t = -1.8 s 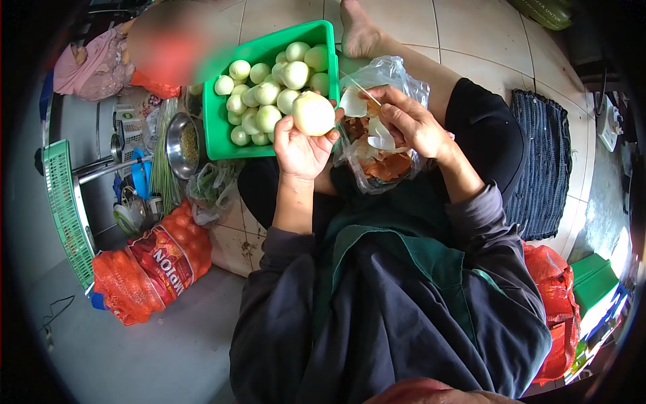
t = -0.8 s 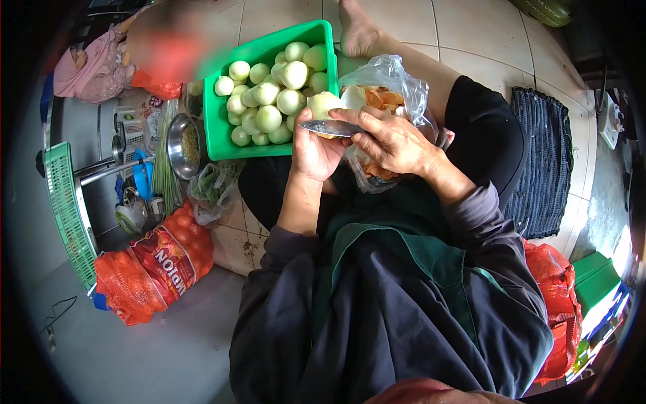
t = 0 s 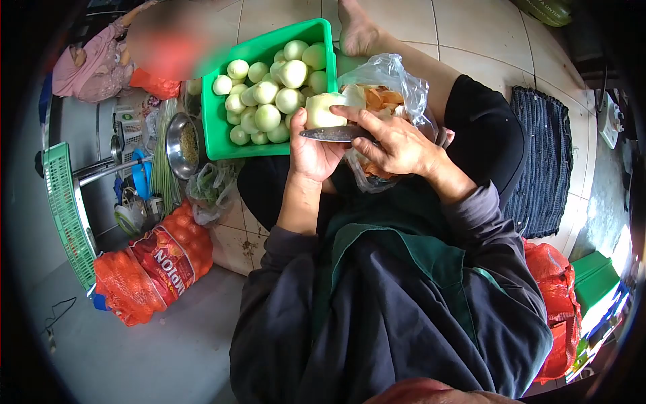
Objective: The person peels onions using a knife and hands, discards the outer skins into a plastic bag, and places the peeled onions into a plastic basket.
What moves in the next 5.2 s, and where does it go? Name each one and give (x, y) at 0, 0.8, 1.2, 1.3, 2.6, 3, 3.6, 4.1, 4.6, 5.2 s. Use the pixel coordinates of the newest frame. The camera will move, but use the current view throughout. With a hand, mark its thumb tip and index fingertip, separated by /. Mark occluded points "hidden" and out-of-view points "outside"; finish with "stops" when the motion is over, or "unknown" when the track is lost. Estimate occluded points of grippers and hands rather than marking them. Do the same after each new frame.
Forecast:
small kitchen knife: (338, 133) (342, 113) (352, 106) (344, 116) (353, 109) (376, 96) (364, 117) (361, 112) (351, 112) (341, 110)
pale peeled onion: (326, 114) (328, 121) (323, 118) (325, 119) (316, 133) (322, 127) (296, 109) (298, 110) (320, 102) (324, 111)
left hand: (295, 107)/(337, 97) (296, 110)/(335, 100) (291, 110)/(330, 99) (292, 110)/(331, 98) (280, 127)/(335, 95) (287, 122)/(326, 91) (272, 111)/(294, 94) (285, 113)/(295, 95) (334, 120)/(301, 93) (350, 121)/(304, 104)
right hand: (358, 144)/(338, 109) (361, 126)/(343, 104) (369, 119)/(352, 92) (365, 127)/(348, 98) (367, 118)/(347, 108) (365, 117)/(361, 121) (365, 133)/(361, 126) (360, 129)/(355, 119) (365, 124)/(345, 105) (361, 127)/(347, 98)

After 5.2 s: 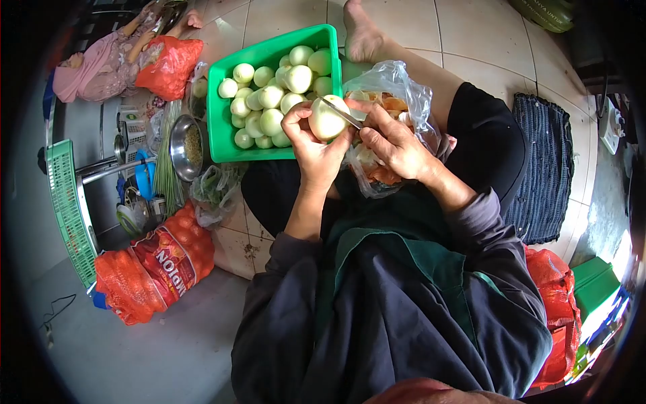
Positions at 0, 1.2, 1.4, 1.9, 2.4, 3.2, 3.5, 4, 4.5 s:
small kitchen knife: (346, 116) (361, 107) (360, 105) (362, 110) (360, 102) (352, 102) (354, 97) (375, 103) (386, 108)
pale peeled onion: (329, 117) (342, 113) (342, 112) (343, 113) (334, 112) (334, 119) (331, 126) (304, 126) (246, 88)
left hand: (354, 128)/(310, 110) (357, 123)/(315, 113) (358, 127)/(316, 114) (357, 125)/(314, 109) (323, 116)/(323, 96) (319, 119)/(328, 100) (296, 115)/(338, 106) (269, 120)/(307, 100) (216, 114)/(225, 105)
right hand: (366, 133)/(352, 105) (370, 117)/(356, 96) (373, 120)/(354, 96) (371, 117)/(355, 98) (372, 115)/(358, 95) (370, 121)/(354, 102) (372, 114)/(358, 93) (388, 113)/(368, 99) (390, 129)/(383, 119)

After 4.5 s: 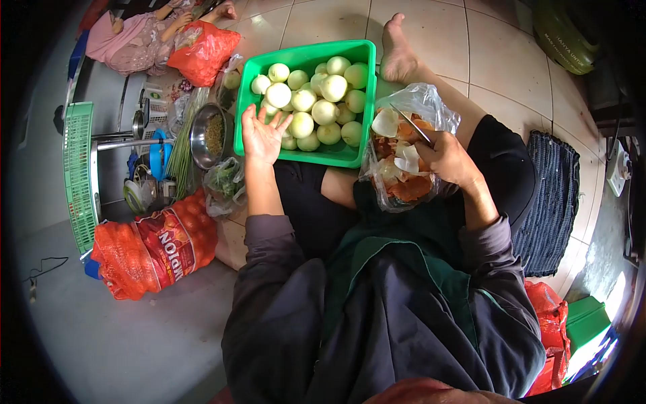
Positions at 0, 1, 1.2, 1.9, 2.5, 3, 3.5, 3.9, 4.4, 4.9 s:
small kitchen knife: (416, 128) (432, 105) (442, 96) (445, 105) (436, 108) (436, 109) (440, 102) (428, 135) (410, 120) (412, 112)
left hand: (252, 106)/(261, 100) (421, 152)/(427, 133) (409, 127)/(412, 109) (401, 136)/(398, 120) (414, 131)/(413, 119) (387, 156)/(389, 148) (400, 161)/(396, 142) (413, 146)/(415, 129) (392, 161)/(393, 146) (395, 160)/(395, 141)
right hand: (417, 148)/(411, 138) (436, 126)/(446, 103) (442, 117)/(447, 95) (441, 118)/(443, 94) (436, 122)/(435, 99) (434, 120)/(435, 100) (439, 118)/(443, 97) (415, 145)/(416, 118) (415, 136)/(412, 115) (417, 131)/(416, 113)

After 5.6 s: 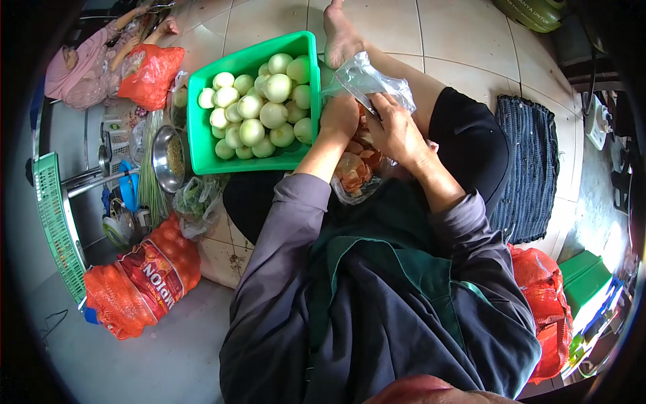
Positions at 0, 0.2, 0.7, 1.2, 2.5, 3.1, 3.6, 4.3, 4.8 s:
small kitchen knife: (361, 99) (372, 91) (359, 98) (353, 104) (380, 87) (371, 104) (344, 124) (341, 116) (350, 108)
brown-skinned onion: hidden hidden hidden hidden (352, 115) (339, 121) (325, 119) (325, 119) (340, 125)
left hand: (355, 98)/(356, 97) (355, 95)/(357, 88) (352, 157)/(350, 155) (353, 146)/(349, 138) (361, 132)/(347, 98) (343, 124)/(335, 103) (338, 123)/(319, 98) (344, 130)/(315, 98) (362, 136)/(333, 104)
right hand: (370, 116)/(365, 96) (377, 110)/(375, 89) (372, 120)/(368, 96) (364, 125)/(363, 102) (369, 120)/(365, 104) (381, 112)/(366, 111) (361, 138)/(349, 98) (357, 132)/(352, 105) (358, 119)/(354, 101)

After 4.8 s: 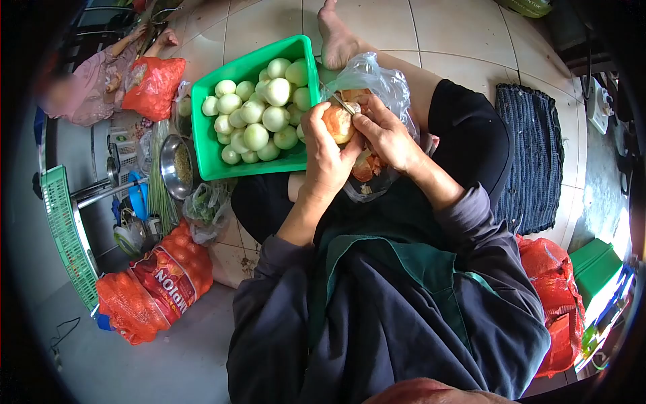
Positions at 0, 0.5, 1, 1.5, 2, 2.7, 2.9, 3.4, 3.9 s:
small kitchen knife: (346, 106) (333, 107) (333, 102) (352, 107) (342, 114) (332, 120) (331, 118) (345, 102) (353, 103)
brown-skinned onion: (337, 123) (331, 129) (334, 132) (317, 130) (323, 128) (323, 132) (325, 132) (326, 132) (324, 127)
left hand: (360, 133)/(329, 103) (354, 138)/(318, 111) (349, 143)/(324, 113) (299, 140)/(307, 100) (342, 141)/(311, 108) (346, 140)/(317, 112) (348, 141)/(320, 113) (335, 149)/(318, 108) (321, 131)/(314, 106)
right hand: (355, 117)/(350, 100) (351, 124)/(343, 112) (353, 121)/(344, 110) (363, 117)/(360, 97) (360, 127)/(343, 106) (351, 134)/(341, 115) (352, 131)/(345, 115) (360, 114)/(355, 103) (366, 114)/(365, 102)

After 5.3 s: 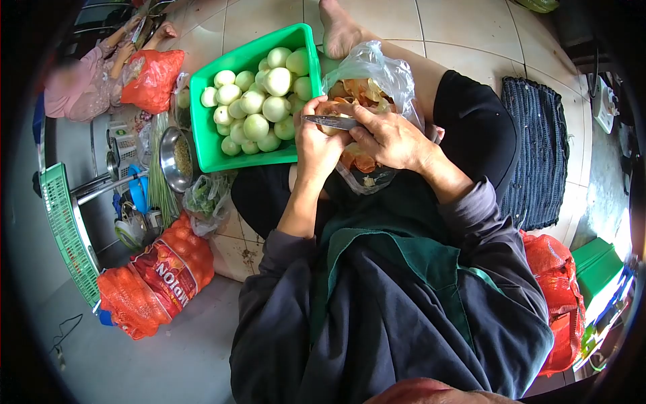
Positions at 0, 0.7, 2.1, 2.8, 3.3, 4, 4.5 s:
small kitchen knife: (334, 122) (327, 115) (346, 99) (341, 112) (340, 110) (334, 107) (346, 101)
left hand: (356, 130)/(326, 99) (348, 125)/(324, 99) (334, 113)/(314, 90) (338, 121)/(324, 96) (344, 124)/(329, 100) (343, 127)/(327, 103) (334, 131)/(331, 103)
right hand: (354, 135)/(355, 117) (351, 129)/(343, 105) (365, 111)/(351, 99) (360, 125)/(347, 106) (354, 120)/(344, 106) (352, 120)/(343, 109) (360, 107)/(359, 123)

